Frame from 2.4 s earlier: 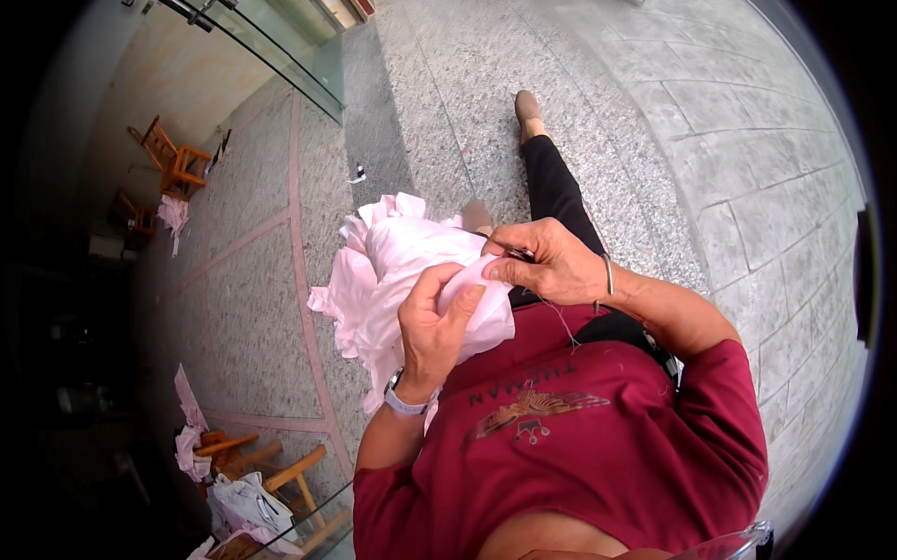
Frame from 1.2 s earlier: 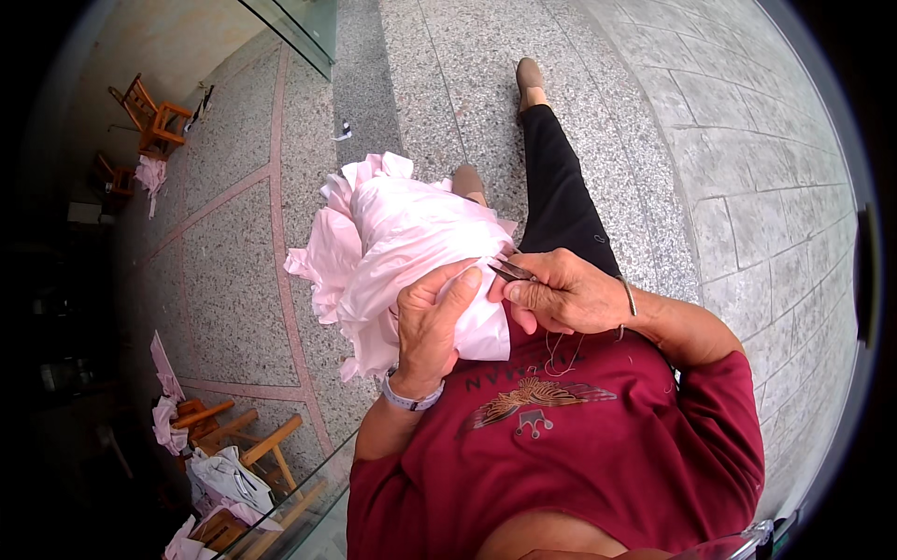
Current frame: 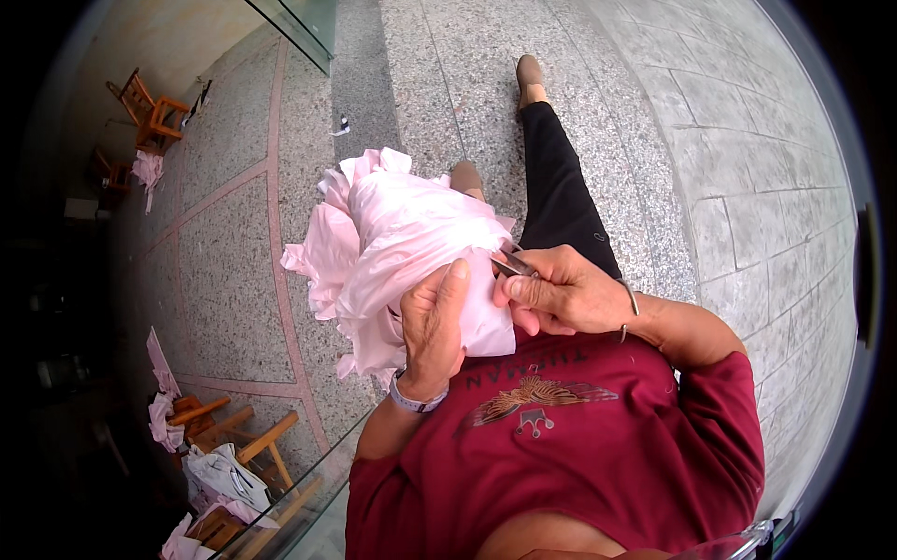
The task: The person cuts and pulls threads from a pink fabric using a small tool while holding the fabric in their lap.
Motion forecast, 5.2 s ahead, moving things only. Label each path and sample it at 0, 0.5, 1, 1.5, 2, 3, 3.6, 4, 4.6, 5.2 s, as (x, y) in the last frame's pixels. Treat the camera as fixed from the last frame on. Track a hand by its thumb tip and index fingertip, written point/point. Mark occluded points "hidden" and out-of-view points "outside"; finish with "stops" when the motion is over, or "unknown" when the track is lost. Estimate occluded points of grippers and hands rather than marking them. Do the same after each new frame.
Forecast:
small metal thread snips: (513, 265) (506, 274) (506, 274) (538, 228) (537, 201) (501, 274) (498, 286) (506, 300) (508, 279) (508, 282)
left hand: (459, 265)/(487, 264) (472, 281)/(492, 269) (482, 283)/(497, 279) (490, 279)/(496, 283) (460, 277)/(464, 275) (458, 277)/(473, 268) (473, 284)/(484, 285) (484, 296)/(482, 295) (460, 281)/(472, 280) (457, 283)/(470, 281)
right hand: (510, 277)/(502, 301) (499, 292)/(497, 311) (503, 292)/(503, 316) (513, 269)/(513, 260) (520, 217)/(522, 220) (503, 287)/(497, 300) (501, 294)/(508, 320) (508, 310)/(520, 335) (509, 290)/(507, 307) (506, 293)/(505, 310)

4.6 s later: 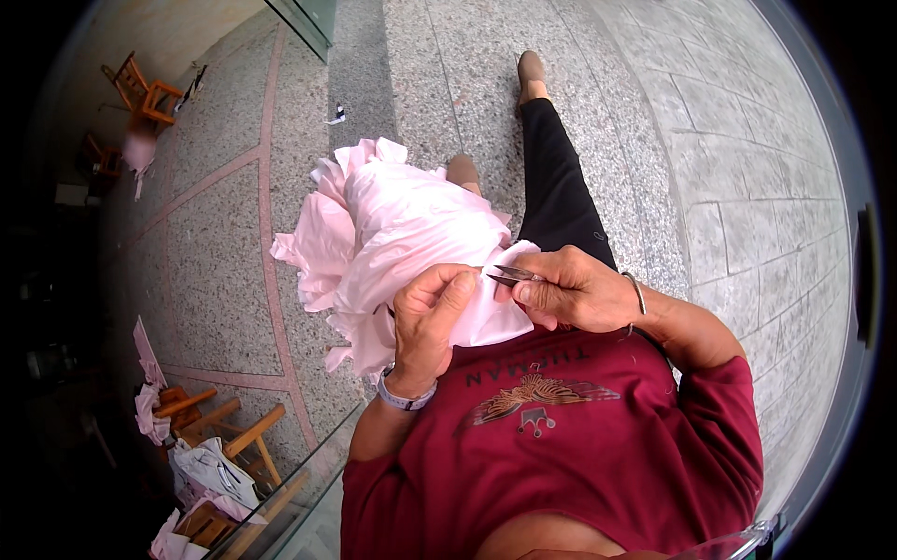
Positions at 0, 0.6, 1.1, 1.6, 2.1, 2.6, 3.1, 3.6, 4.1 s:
small metal thread snips: (514, 276) (513, 279) (523, 317) (517, 271) (516, 274) (519, 276) stops
left hand: (464, 277)/(476, 276) (461, 279)/(474, 276) (478, 277)/(487, 278) (473, 280)/(481, 273) (468, 278)/(476, 272) (468, 278)/(477, 273) (473, 280)/(480, 276) (483, 285)/(491, 281) (496, 290)/(498, 293)
right hand: (516, 288)/(511, 304) (512, 290)/(508, 308) (528, 322)/(536, 349) (517, 285)/(503, 299) (517, 288)/(503, 301) (518, 289)/(504, 302) (517, 286)/(517, 308) (518, 292)/(521, 322) (520, 298)/(532, 323)

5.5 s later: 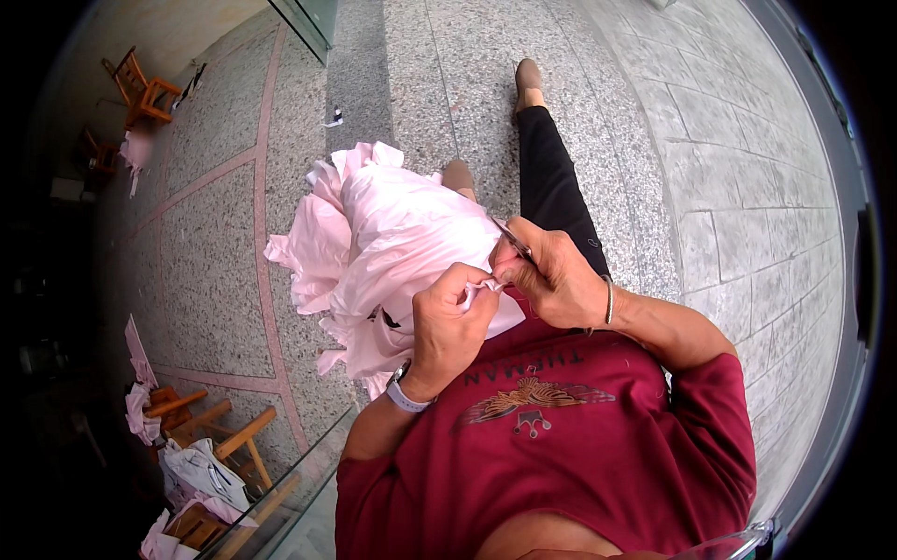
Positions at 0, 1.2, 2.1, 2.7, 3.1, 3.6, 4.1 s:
pink fabric: (404, 258) (444, 288) (315, 312) (394, 279) (387, 258) (380, 241) (379, 235)
small metal thread snips: (514, 242) (645, 104) (392, 223) (496, 175) (522, 176) (532, 174) (521, 217)
left hand: (496, 286)/(488, 285) (351, 285)/(351, 283) (269, 359)/(258, 352) (329, 308)/(354, 296) (468, 270)/(473, 246) (450, 252)/(454, 238) (440, 252)/(434, 243)
right hand: (505, 270)/(510, 265) (607, 137)/(604, 145) (381, 269)/(355, 235) (485, 201)/(504, 213) (512, 206)/(521, 216) (520, 201)/(528, 215) (500, 249)/(500, 219)

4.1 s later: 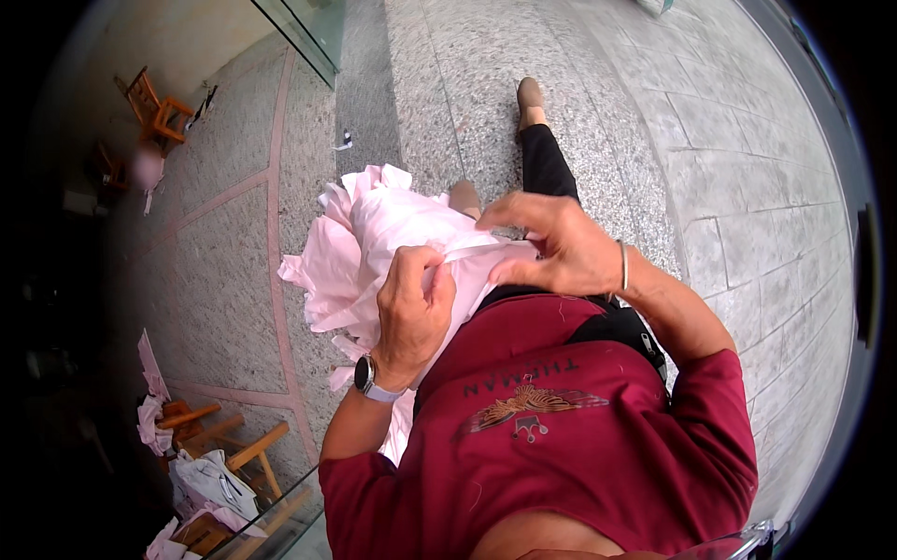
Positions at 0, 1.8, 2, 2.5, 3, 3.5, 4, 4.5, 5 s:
pink fabric: (385, 252) (415, 269) (415, 267) (414, 267) (414, 269) (413, 268) (415, 268) (413, 269) (401, 274)
small metal thread snips: (516, 232) (511, 288) (510, 288) (524, 269) (516, 286) (514, 288) stops
left hand: (442, 268)/(436, 259) (469, 284)/(485, 284) (470, 282)/(488, 283) (479, 282)/(495, 285) (470, 283)/(490, 285) (470, 283)/(490, 281) (472, 284)/(491, 283) (477, 285)/(497, 289) (489, 290)/(494, 288)
right hand: (497, 263)/(497, 235) (514, 301)/(516, 311) (514, 298)/(523, 311) (523, 282)/(517, 302) (517, 298)/(512, 313) (516, 301)/(509, 308) (517, 299)/(519, 315) (513, 298)/(524, 312) (507, 266)/(517, 314)

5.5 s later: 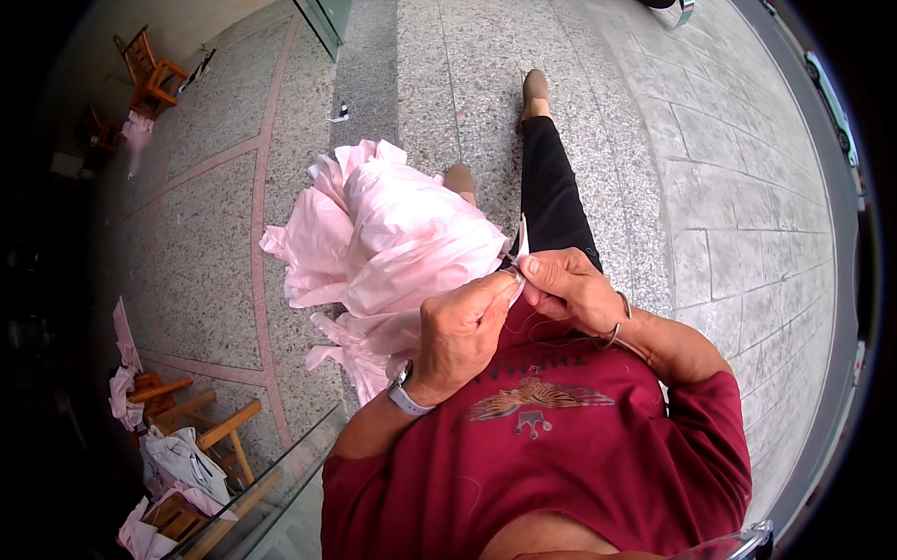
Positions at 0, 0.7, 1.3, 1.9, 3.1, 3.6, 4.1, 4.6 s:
pink fabric: (392, 260) (400, 251) stops
small metal thread snips: (514, 263) (541, 234) (561, 227) (531, 207) (504, 275) (500, 278) (494, 305) (497, 310)
left hand: (510, 286)/(510, 274) (472, 269)/(478, 269) (472, 272)/(480, 277) (458, 267)/(457, 269) (458, 276)/(471, 267) (477, 293)/(482, 287) (474, 306)/(471, 304) (485, 303)/(485, 298)
right hand: (527, 258)/(537, 302) (517, 250)/(518, 247) (534, 226)/(539, 224) (516, 222)/(517, 211) (510, 285)/(502, 294) (500, 289)/(504, 316) (503, 320)/(518, 340) (506, 327)/(524, 327)

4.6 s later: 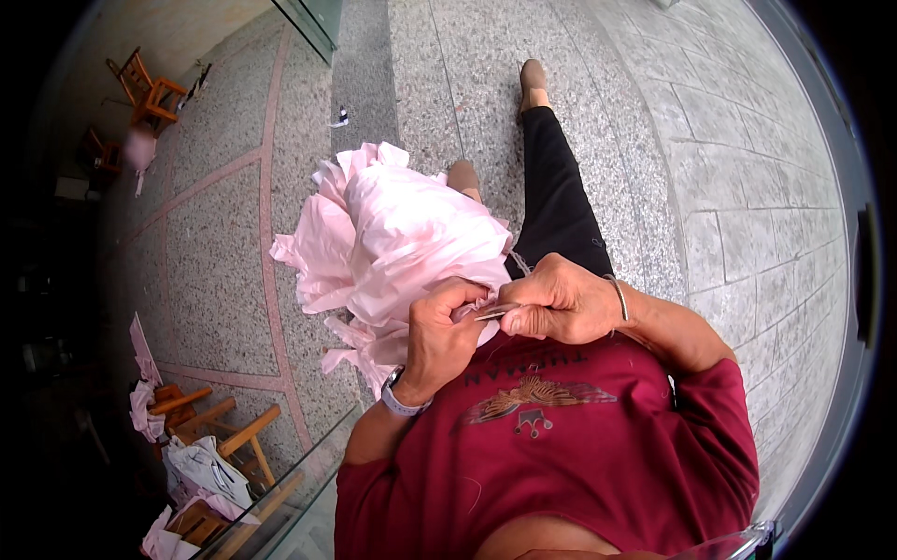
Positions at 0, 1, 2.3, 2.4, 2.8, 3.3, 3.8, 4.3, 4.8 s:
small metal thread snips: (495, 311) (502, 256) (501, 282) (501, 282) (499, 284) (499, 292) (502, 296) (517, 235) (503, 247)
left hand: (486, 302)/(486, 298) (468, 302)/(470, 289) (456, 285)/(472, 282) (454, 285)/(473, 284) (463, 286)/(485, 293) (480, 302)/(485, 294) (485, 309)/(488, 302) (479, 297)/(483, 287) (453, 293)/(469, 284)
right hand: (504, 328)/(524, 326) (498, 282)/(509, 280) (506, 294)/(504, 304) (506, 292)/(504, 304) (500, 293)/(498, 315) (503, 301)/(517, 328) (507, 308)/(528, 330) (511, 251)/(493, 253) (498, 280)/(482, 265)

